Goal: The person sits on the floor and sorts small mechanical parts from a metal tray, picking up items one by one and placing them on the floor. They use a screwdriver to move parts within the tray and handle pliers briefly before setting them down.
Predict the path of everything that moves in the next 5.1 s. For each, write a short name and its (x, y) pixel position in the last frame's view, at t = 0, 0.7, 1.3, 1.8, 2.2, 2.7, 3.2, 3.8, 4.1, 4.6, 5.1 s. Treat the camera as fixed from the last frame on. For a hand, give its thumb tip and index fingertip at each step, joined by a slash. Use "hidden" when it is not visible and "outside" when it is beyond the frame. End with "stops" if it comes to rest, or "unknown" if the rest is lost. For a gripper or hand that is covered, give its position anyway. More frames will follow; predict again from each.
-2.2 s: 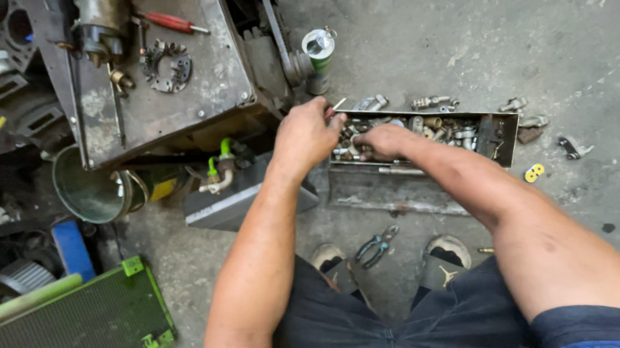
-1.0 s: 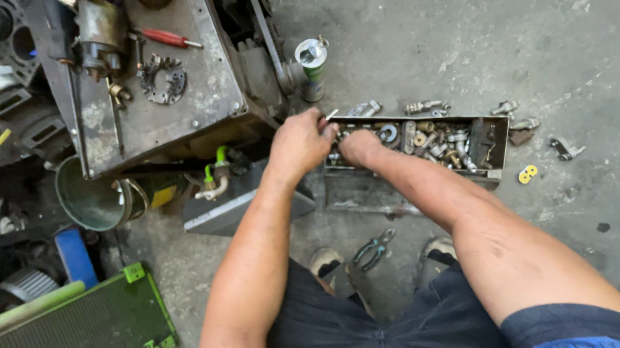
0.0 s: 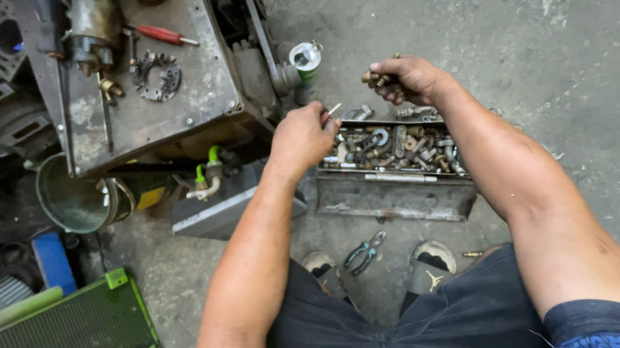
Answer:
small red-handled screwdriver: (326, 115) (329, 135) (294, 176) (302, 240) (313, 291) outside outside (249, 311) (250, 292) (251, 265) (240, 266)
green and white can: (306, 72) (306, 72) (306, 72) (306, 72) (306, 72) (306, 72) (306, 72) (306, 72) (306, 72) (306, 72) (312, 105)
handful of small brass fittings: (380, 80) (380, 95) (361, 77) (344, 61) (371, 100) (493, 179) (456, 218) hidden hidden hidden hidden
left hand: (338, 121)/(322, 123) (340, 140)/(327, 137) (303, 184)/(287, 183) (311, 247)/(293, 239) (327, 304)/(301, 297) outside outside/(192, 334) (271, 306)/(252, 276) unknown
right hand: (375, 67)/(372, 82) (371, 102)/(375, 98) (322, 44)/(311, 30) (344, 63)/(341, 58) (373, 104)/(363, 99) (504, 182)/(495, 174) (461, 208)/(452, 211) (335, 89)/(330, 75) (293, 59)/(277, 46) (290, 66)/(290, 61) (297, 80)/(294, 78)

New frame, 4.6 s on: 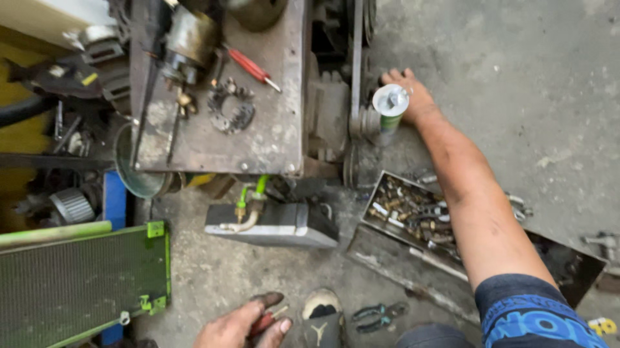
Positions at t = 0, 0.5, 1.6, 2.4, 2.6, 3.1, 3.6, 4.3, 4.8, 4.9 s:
small red-handled screwdriver: (264, 321) (255, 318) outside (244, 340) (224, 296) (269, 336) outside outside (293, 338) (293, 336)
green and white can: (388, 113) (391, 152) (426, 150) stops
small brass fitting: hidden hidden hidden (293, 337) (263, 297) (306, 329) outside outside (325, 335) (325, 332)
left hand: (285, 323)/(275, 294) (278, 314)/(265, 286) outside (281, 347)/(275, 324) (253, 296)/(248, 284) (301, 334)/(294, 317) outside/(321, 335) outside/(319, 340) (321, 338)/(317, 318) (320, 335)/(316, 316)
right hand: (384, 107)/(386, 101) (385, 124)/(384, 119) outside outside outside outside outside outside outside outside

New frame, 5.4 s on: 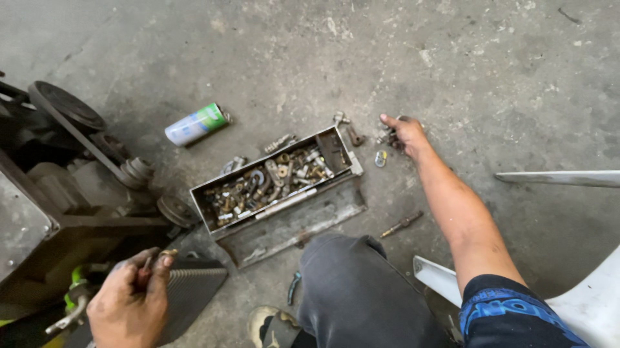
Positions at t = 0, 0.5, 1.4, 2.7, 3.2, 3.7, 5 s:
small red-handled screwdriver: (144, 276) (149, 270) (159, 265) (123, 302) (124, 299) (155, 252) (137, 232)
small brass fitting: (170, 253) (176, 249) (189, 247) (160, 276) (160, 275) (172, 235) hidden
silver bent pipe fitting: (389, 135) (380, 111) (374, 94) stops
metal block fitting with stem: hidden hidden (355, 176) (423, 161) stops
left hand: (164, 256)/(153, 250) (171, 251)/(157, 246) (180, 247)/(170, 241) (148, 282)/(139, 277) (151, 280)/(139, 275) (173, 239)/(160, 235) (158, 218)/(144, 214)
right hand: (381, 116)/(387, 124) (384, 125)/(374, 140) (361, 186)/(371, 171) (409, 204)/(407, 205) (393, 188)/(390, 189) (334, 127)/(335, 110) (353, 144)/(352, 145)

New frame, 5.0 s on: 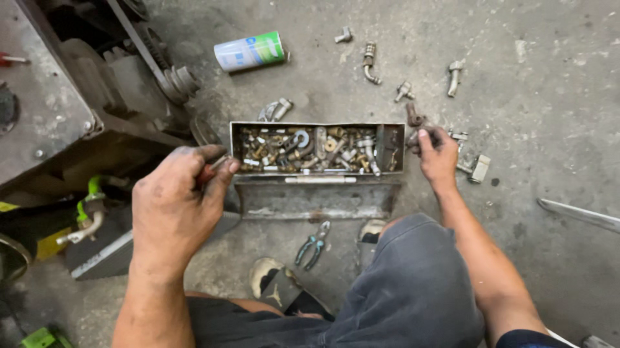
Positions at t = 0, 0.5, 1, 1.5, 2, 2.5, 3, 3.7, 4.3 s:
small red-handled screwdriver: (207, 173) (198, 205) (219, 172) (242, 155) (288, 136) (269, 120) (257, 111) (361, 52) (361, 60)
handful of small brass fittings: hidden hidden hidden (397, 144) (326, 210) hidden hidden hidden hidden
left hand: (233, 164)/(218, 155) (226, 194)/(211, 185) (242, 168)/(231, 151) (262, 155)/(245, 147) (301, 144)/(282, 139) (285, 139)/(271, 122) (273, 120)/(267, 108) (367, 157)/(358, 146) (311, 185)/(304, 165)
right hand: (421, 132)/(418, 133) (405, 143)/(406, 139) (400, 165)/(404, 162) (392, 155)/(401, 141) (334, 241)/(329, 205) (302, 141)/(295, 112) (305, 146)/(304, 117) (349, 68)/(357, 54) (350, 73)/(353, 55)

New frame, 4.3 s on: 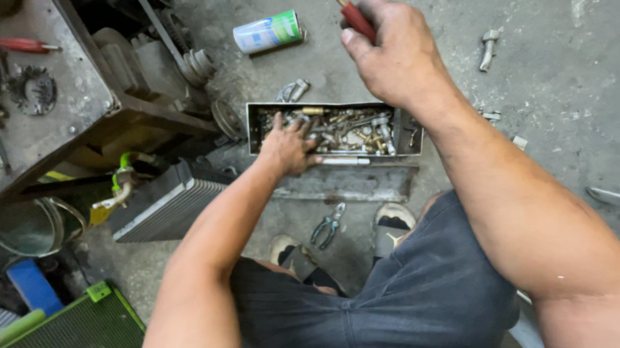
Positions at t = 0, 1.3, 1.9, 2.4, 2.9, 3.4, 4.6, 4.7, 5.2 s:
small red-handled screwdriver: (356, 19) (344, 21) (336, 29) (346, 30) (345, 23) (332, 24) (354, 28) stops
left hand: (322, 160)/(316, 140) (333, 122)/(336, 115) (351, 121)/(352, 119) (352, 122)/(353, 120) (355, 121)/(355, 111) (351, 105)/(353, 112) (344, 120)/(343, 123) (346, 120)/(344, 121) (346, 122)/(346, 127)
right hand: (344, 35)/(349, 15) (337, 39)/(346, 29) (331, 46)/(342, 35) (339, 45)/(352, 37) (337, 39)/(346, 27) (325, 40)/(338, 33) (347, 43)/(358, 34) stops

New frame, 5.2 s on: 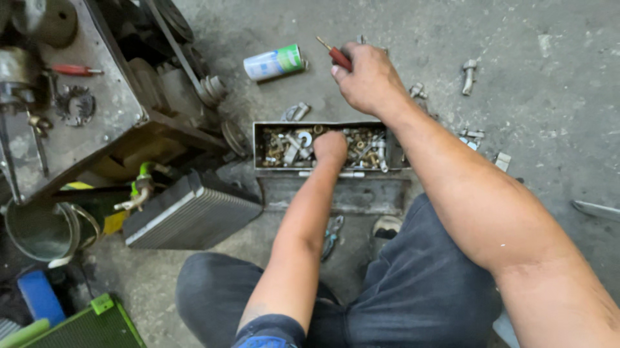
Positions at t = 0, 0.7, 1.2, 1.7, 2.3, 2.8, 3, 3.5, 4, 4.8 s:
small red-handled screwdriver: (338, 56) (318, 56) (313, 59) (316, 59) (322, 57) (326, 55) (316, 56) (330, 57) (319, 56) (344, 54)
left hand: (340, 139)/(340, 143) (332, 137)/(336, 127) (330, 136)/(334, 127) (306, 130)/(310, 123) (322, 135)/(320, 131) (294, 131)/(282, 133) (314, 133)/(312, 133) (331, 133)/(324, 130) (349, 141)/(346, 140) (340, 128)/(337, 126)
right hand: (334, 69)/(343, 61) (313, 69)/(323, 61) (309, 72)/(318, 64) (313, 72)/(321, 63) (318, 70)/(327, 63) (321, 67)/(331, 60) (313, 70)/(322, 62) (325, 69)/(336, 61) (315, 69)/(323, 61) (336, 66)/(345, 58)

